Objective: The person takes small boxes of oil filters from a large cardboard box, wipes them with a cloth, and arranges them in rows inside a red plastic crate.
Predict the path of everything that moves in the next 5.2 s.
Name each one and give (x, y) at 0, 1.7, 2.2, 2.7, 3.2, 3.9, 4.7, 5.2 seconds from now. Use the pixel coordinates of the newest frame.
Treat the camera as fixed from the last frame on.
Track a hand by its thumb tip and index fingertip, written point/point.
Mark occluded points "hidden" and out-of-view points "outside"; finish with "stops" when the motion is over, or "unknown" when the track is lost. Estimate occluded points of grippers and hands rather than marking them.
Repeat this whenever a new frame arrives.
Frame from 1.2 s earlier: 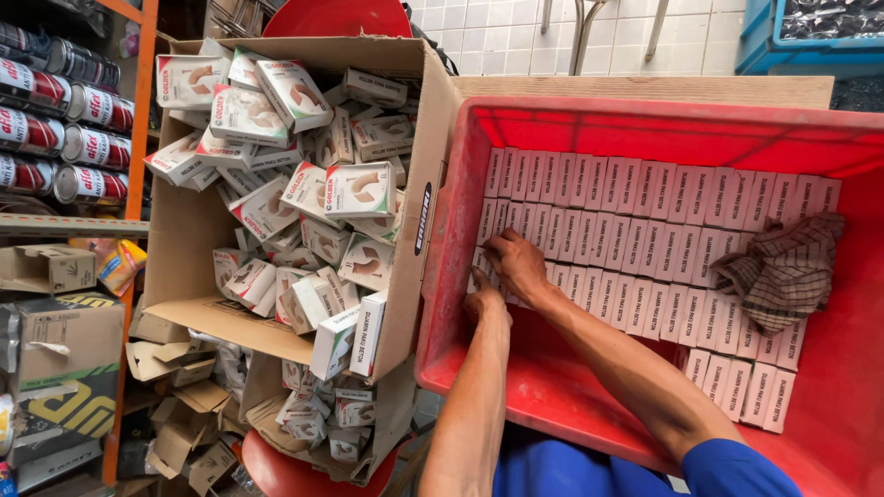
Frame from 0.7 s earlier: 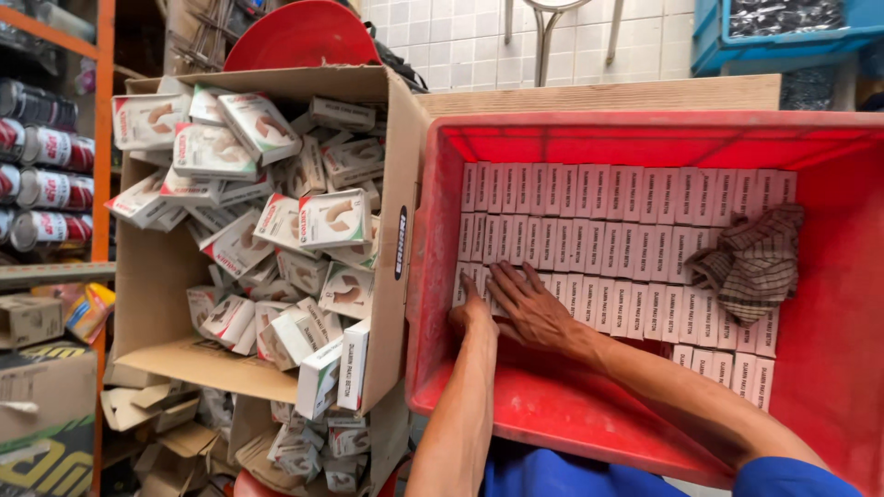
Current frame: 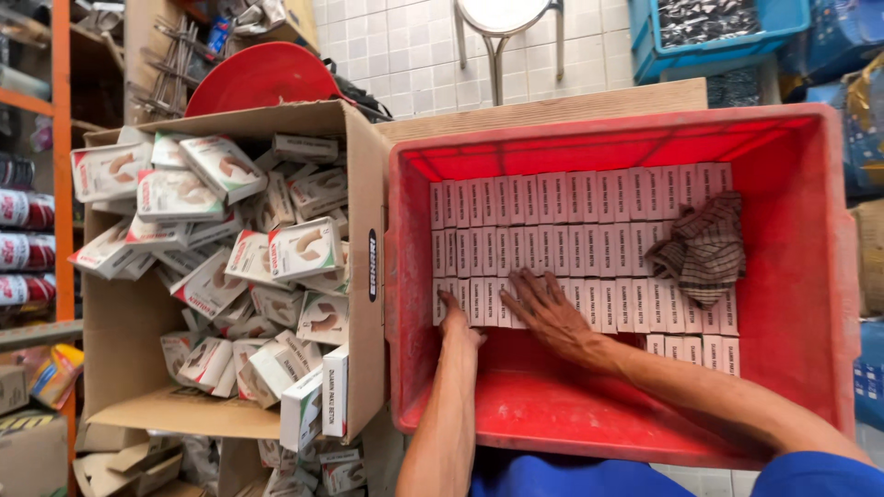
checkered cloth rag: (702, 250) (702, 250) (702, 250) (702, 250) (702, 250) (645, 385) (699, 410) outside
small white Golden box: hidden (132, 398) (180, 350) (78, 387) (373, 438) (660, 372) (682, 463) outside
left hand: (444, 292)/(459, 325) (528, 344)/(513, 318) outside (108, 464)/(144, 445) (358, 404)/(414, 357) (568, 353)/(643, 308) (689, 463)/(689, 391) (680, 471)/(716, 453)
right hand: (531, 329)/(496, 298) (438, 280)/(429, 232) (185, 351)/(199, 337) (120, 371)/(144, 349) (560, 244)/(579, 216) (629, 440)/(652, 397) (690, 460)/(724, 436) outside

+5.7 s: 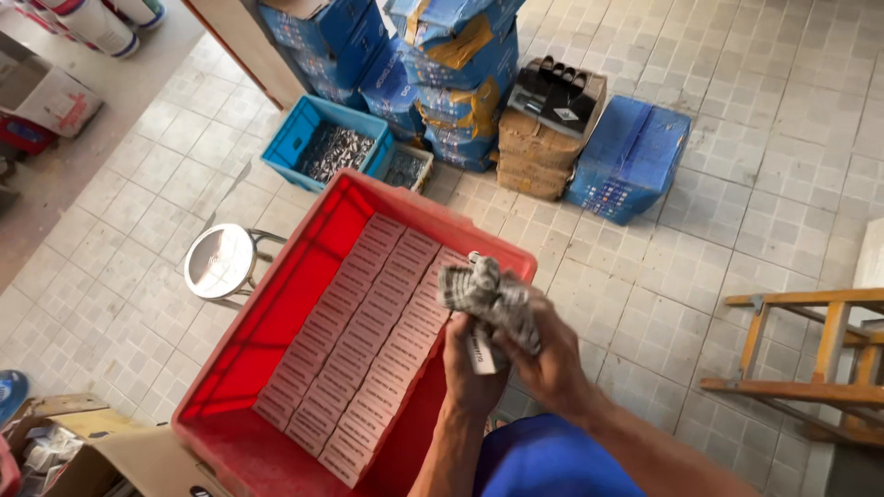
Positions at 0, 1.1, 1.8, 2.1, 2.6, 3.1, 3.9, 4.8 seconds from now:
checkered cloth rag: (490, 298) (652, 262) (569, 268) (522, 289) (572, 251) (537, 294) (385, 222) (367, 244)
small white Golden box: (482, 348) (610, 279) (525, 278) (503, 255) (537, 288) (509, 273) (387, 364) (456, 339)
left hand: (470, 304)/(503, 307) (626, 309)/(618, 285) (504, 265)/(524, 249) (495, 261)/(519, 246) (516, 276)/(522, 247) (493, 264)/(511, 250) (358, 363)/(389, 331) (465, 332)/(464, 348)
right hand: (497, 323)/(510, 304) (644, 279)/(639, 256) (586, 288)/(588, 264) (561, 314)/(550, 278) (600, 278)/(593, 266) (553, 323)/(543, 280) (390, 266)/(391, 202) (469, 304)/(465, 289)

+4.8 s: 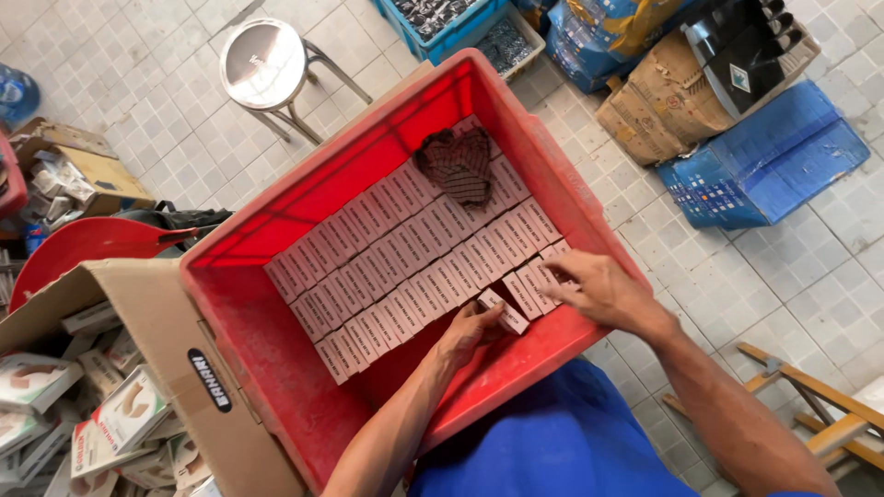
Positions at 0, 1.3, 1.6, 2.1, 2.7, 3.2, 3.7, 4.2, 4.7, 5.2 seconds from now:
checkered cloth rag: (457, 166) (431, 160) (440, 172) (331, 376) (417, 495) outside outside (634, 423) (598, 456) (654, 406)
small white Golden box: hidden hidden outside outside outside (549, 397) (633, 469) (621, 448) (615, 412) outside
left hand: (513, 306)/(502, 317) (377, 365)/(384, 378) outside outside outside (508, 398)/(535, 405) (638, 485)/(652, 431) (639, 492)/(675, 454) (602, 395)/(619, 439) outside/(677, 474)
right hand: (543, 296)/(543, 273) (441, 194)/(431, 181) (446, 189)/(430, 162) (345, 390)/(326, 349) outside outside outside outside/(696, 460) outside (684, 464)/(722, 449)

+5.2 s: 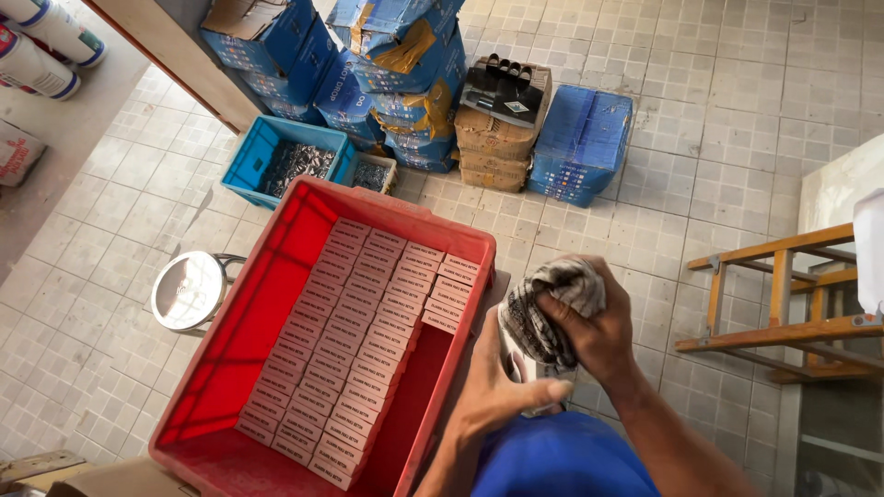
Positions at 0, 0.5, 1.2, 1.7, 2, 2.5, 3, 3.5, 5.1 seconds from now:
checkered cloth rag: (550, 311) (550, 366) (531, 377) (487, 329) (414, 308) (370, 250) (370, 250) (370, 250) (342, 312)
small white Golden box: (528, 362) (515, 367) (475, 334) (402, 366) (399, 393) (403, 364) (435, 354) (438, 329) (438, 322)
left hand: (563, 394)/(536, 316) (557, 423)/(535, 317) (446, 326)/(487, 307) (366, 369)/(410, 339) (413, 393)/(386, 357) (390, 368)/(390, 351) (429, 336)/(435, 351) (454, 328)/(453, 341) outside
right hand: (541, 309)/(553, 283) (549, 348)/(533, 326) (562, 400)/(546, 357) (463, 370)/(449, 337) (366, 331)/(364, 299) (419, 361)/(404, 352) (437, 302)/(430, 288) (442, 308)/(432, 296) (339, 332)/(319, 305)

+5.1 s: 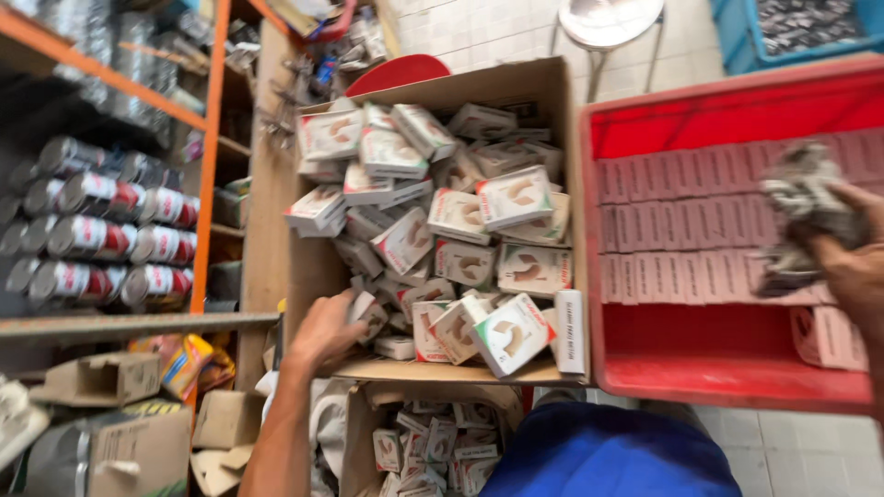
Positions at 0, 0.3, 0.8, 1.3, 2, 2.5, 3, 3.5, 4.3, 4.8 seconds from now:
checkered cloth rag: (804, 218) (672, 330) outside outside outside outside outside outside outside outside
small white Golden box: (362, 318) (471, 308) outside outside outside outside outside outside outside (779, 315)
left hand: (360, 334)/(356, 322) (414, 333)/(395, 297) outside outside outside outside outside outside outside (746, 293)/(730, 282)
right hand: (793, 234)/(829, 193) (705, 387)/(730, 325) outside outside outside outside outside outside outside outside

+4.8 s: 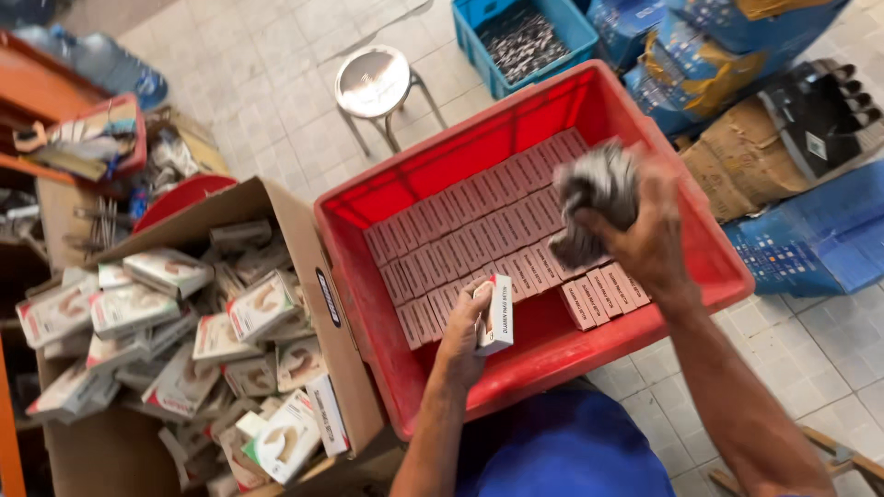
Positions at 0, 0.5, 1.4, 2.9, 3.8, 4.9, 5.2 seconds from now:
checkered cloth rag: (594, 203) (573, 159) (573, 159) (573, 159) (592, 269) (635, 292) (650, 314)
small white Golden box: (495, 315) (557, 291) (567, 302) (479, 319) hidden hidden hidden
small white Golden box: hidden hidden hidden (376, 413) (551, 241) (575, 299) (602, 335)
left hand: (493, 296)/(491, 286) (539, 287)/(534, 300) (574, 310)/(560, 315) (337, 408)/(362, 390) (501, 240)/(556, 221) (568, 298)/(579, 278) (605, 347)/(627, 305)
right hand: (577, 222)/(635, 175) (555, 326)/(561, 311) (609, 299)/(599, 278) (466, 201)/(472, 174) (595, 330)/(589, 291) (606, 308)/(627, 288) (602, 326)/(639, 298)

